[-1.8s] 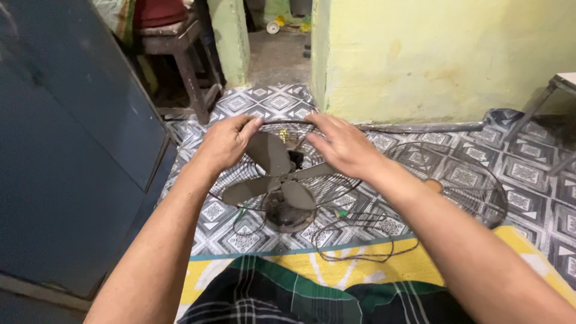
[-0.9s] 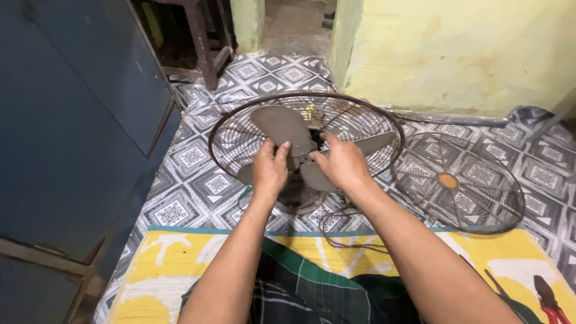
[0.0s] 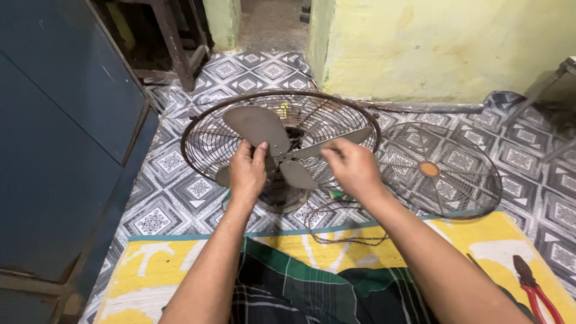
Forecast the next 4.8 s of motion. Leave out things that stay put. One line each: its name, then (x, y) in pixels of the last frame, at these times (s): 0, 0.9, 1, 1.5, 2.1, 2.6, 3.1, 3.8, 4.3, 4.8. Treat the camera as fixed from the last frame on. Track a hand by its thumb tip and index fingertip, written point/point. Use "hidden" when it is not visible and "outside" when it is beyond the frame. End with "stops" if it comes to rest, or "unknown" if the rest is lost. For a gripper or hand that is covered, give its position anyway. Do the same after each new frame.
left hand: (264, 144)/(263, 138) (265, 144)/(263, 141) (264, 145)/(263, 141) (265, 147)/(262, 145) (259, 155)/(252, 157) (236, 128)/(214, 106) (239, 98)/(229, 93) (238, 98)/(229, 94) (230, 103)/(226, 100) (247, 82)/(245, 87)
right hand: (324, 152)/(325, 149) (316, 152)/(324, 151) (330, 158)/(338, 158) (472, 171)/(472, 182) outside (435, 116)/(444, 97) (331, 84)/(332, 89) (331, 80)/(331, 83) stops

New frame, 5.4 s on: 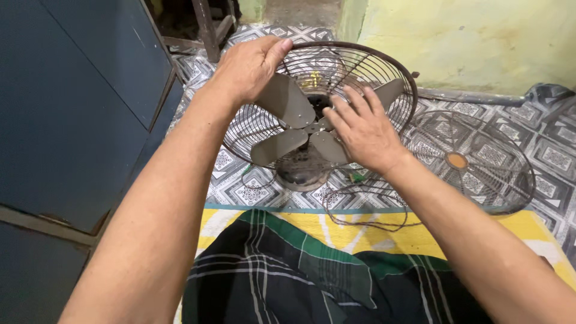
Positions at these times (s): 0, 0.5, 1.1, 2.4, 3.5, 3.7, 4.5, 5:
left hand: (286, 44)/(281, 47) (285, 51)/(282, 52) (287, 56)/(284, 54) (282, 51)/(278, 54) (284, 35)/(279, 34) (262, 28)/(259, 16) (250, 168)/(250, 167) (218, 133)/(221, 126)
right hand: (339, 130)/(329, 110) (334, 156)/(338, 126) (318, 81)/(345, 26) (335, 46)/(333, 45) (333, 26)/(340, 34) (333, 28)/(338, 34) (342, 21)/(344, 30) (340, 24)/(343, 31)

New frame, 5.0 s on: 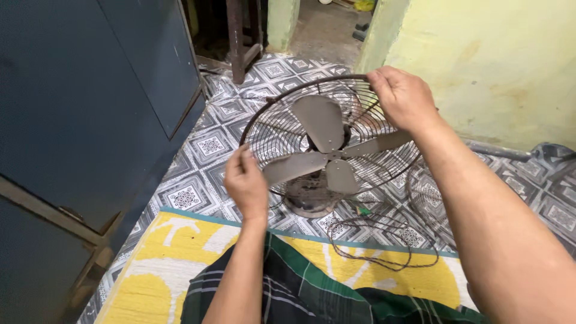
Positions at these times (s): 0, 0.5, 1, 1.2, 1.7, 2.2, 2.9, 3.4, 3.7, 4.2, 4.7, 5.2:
metal table fan with grey blades: (334, 156) (335, 152) (330, 156) (331, 157) (336, 158) (341, 157) (349, 159) (352, 160) (355, 161) (363, 160) (351, 159) (341, 157)
left hand: (247, 158)/(249, 151) (350, 126)/(350, 119) (339, 138)/(336, 132) (314, 147)/(312, 147) (343, 169)/(342, 166) (352, 78)/(342, 37) (350, 79)/(339, 83) (351, 84)/(341, 60) (353, 86)/(344, 58) (360, 99)/(351, 58) (357, 94)/(336, 48) (359, 91)/(337, 57)
right hand: (372, 76)/(372, 80) (374, 76)/(374, 83) (373, 74)/(374, 81) (373, 75)/(374, 83) (373, 75)/(373, 83) (373, 79)/(372, 82) (372, 83)/(371, 85) (375, 86)/(375, 85) (378, 87)/(377, 88) (381, 94)/(385, 82) (370, 99)/(398, 59) (374, 95)/(394, 68)

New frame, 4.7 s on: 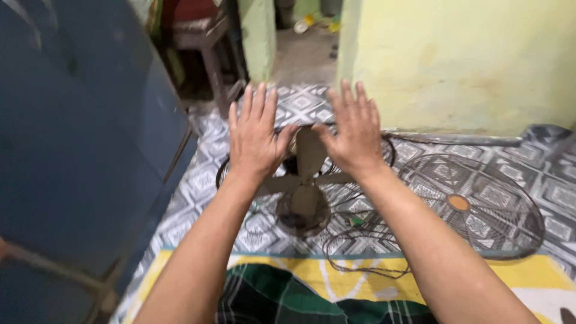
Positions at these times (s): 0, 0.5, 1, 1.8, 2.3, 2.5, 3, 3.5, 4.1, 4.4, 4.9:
metal table fan with grey blades: (305, 181) (296, 181) (291, 180) (298, 178) stops
left hand: (298, 122)/(273, 86) (298, 121)/(276, 94) (284, 112)/(266, 94) (301, 137)/(284, 94) stops
right hand: (313, 124)/(332, 85) (314, 121)/(331, 93) (305, 136)/(317, 108) (298, 147)/(315, 97) stops

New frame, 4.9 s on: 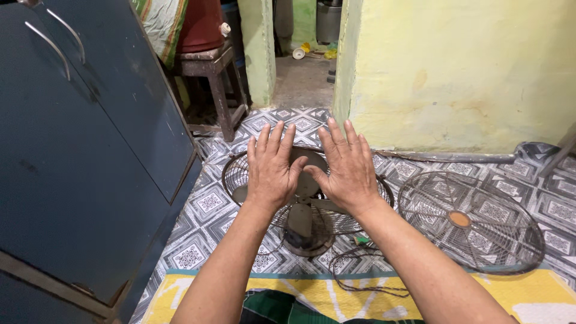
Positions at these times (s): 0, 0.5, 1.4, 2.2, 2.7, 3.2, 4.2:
metal table fan with grey blades: (303, 202) (303, 202) (303, 202) (320, 201) (323, 198) (325, 200) (310, 200)
left hand: (307, 159)/(292, 125) (307, 159)/(292, 125) (303, 158)/(288, 125) (301, 154)/(291, 142) (294, 155)/(289, 154) (305, 160)/(300, 162) (264, 149)/(244, 143)
right hand: (304, 170)/(321, 128) (304, 170)/(321, 128) (309, 164)/(320, 135) (334, 143)/(334, 131) (343, 128)/(344, 114) (340, 128)/(355, 111) (312, 154)/(326, 149)

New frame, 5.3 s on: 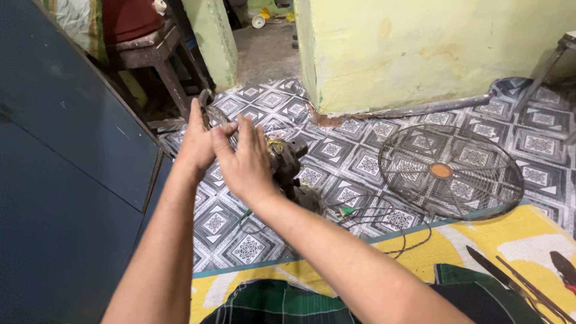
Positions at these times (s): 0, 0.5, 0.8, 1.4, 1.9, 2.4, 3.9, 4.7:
left hand: (236, 124)/(201, 96) (247, 132)/(200, 107) (254, 137)/(197, 115) (244, 122)/(215, 88) (240, 133)/(224, 91) (238, 124)/(220, 85) (236, 127)/(219, 87) (234, 128)/(216, 89)
right hand: (214, 133)/(242, 112) (264, 143)/(275, 126) (265, 153)/(273, 133) (289, 147)/(302, 101) (279, 175)/(285, 125) (289, 156)/(298, 138) (286, 137)/(286, 133) (296, 142)/(297, 137)

